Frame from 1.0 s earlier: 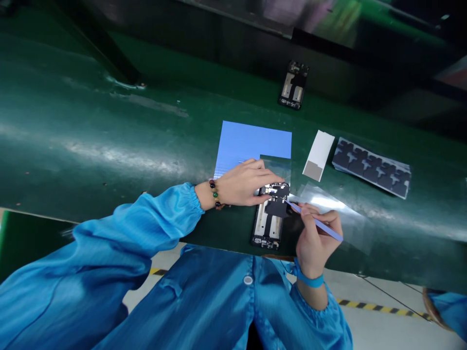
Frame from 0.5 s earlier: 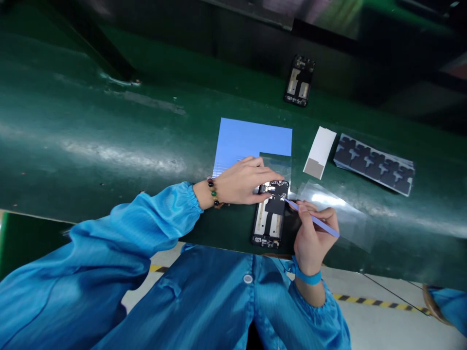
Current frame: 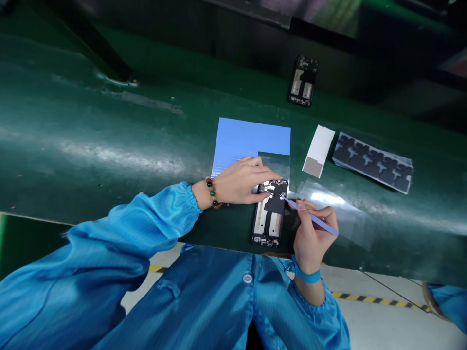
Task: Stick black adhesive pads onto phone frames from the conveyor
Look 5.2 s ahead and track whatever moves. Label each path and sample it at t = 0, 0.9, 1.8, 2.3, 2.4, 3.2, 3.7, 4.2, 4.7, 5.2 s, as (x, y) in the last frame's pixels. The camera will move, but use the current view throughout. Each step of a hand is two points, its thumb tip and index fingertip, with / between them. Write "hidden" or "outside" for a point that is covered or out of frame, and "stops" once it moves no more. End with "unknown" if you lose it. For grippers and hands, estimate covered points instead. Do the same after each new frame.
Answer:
black phone frame: (269, 213) (268, 215) (268, 215) (269, 210) (270, 211) (265, 231) (302, 41) outside stops
purple tweezers: (312, 217) (363, 172) (368, 191) (294, 258) (294, 258) (338, 233) (337, 230) (339, 172) (290, 169) (285, 169)
left hand: (269, 193)/(282, 178) (307, 183)/(314, 170) (305, 185)/(308, 175) (254, 246)/(252, 247) (254, 246)/(252, 246) (249, 262)/(251, 264) (243, 76)/(247, 74) (220, 95)/(221, 90) (224, 95)/(225, 91) (225, 94)/(229, 93)
right hand: (301, 204)/(312, 218) (353, 163)/(361, 169) (357, 182)/(366, 191) (278, 248)/(287, 258) (278, 248)/(287, 258) (325, 218)/(333, 228) (326, 220)/(327, 225) (329, 171)/(315, 168) (281, 162)/(275, 159) (278, 164)/(274, 151)

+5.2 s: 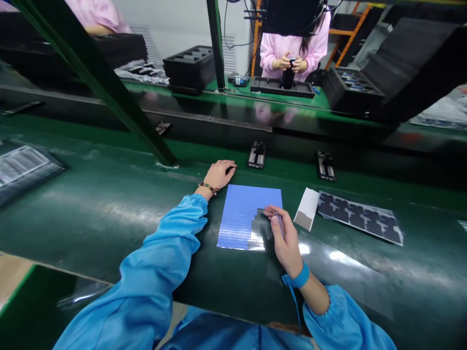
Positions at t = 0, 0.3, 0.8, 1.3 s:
right hand: (273, 218)/(270, 208) (268, 220)/(270, 207) (263, 222)/(265, 212) (261, 224)/(261, 213)

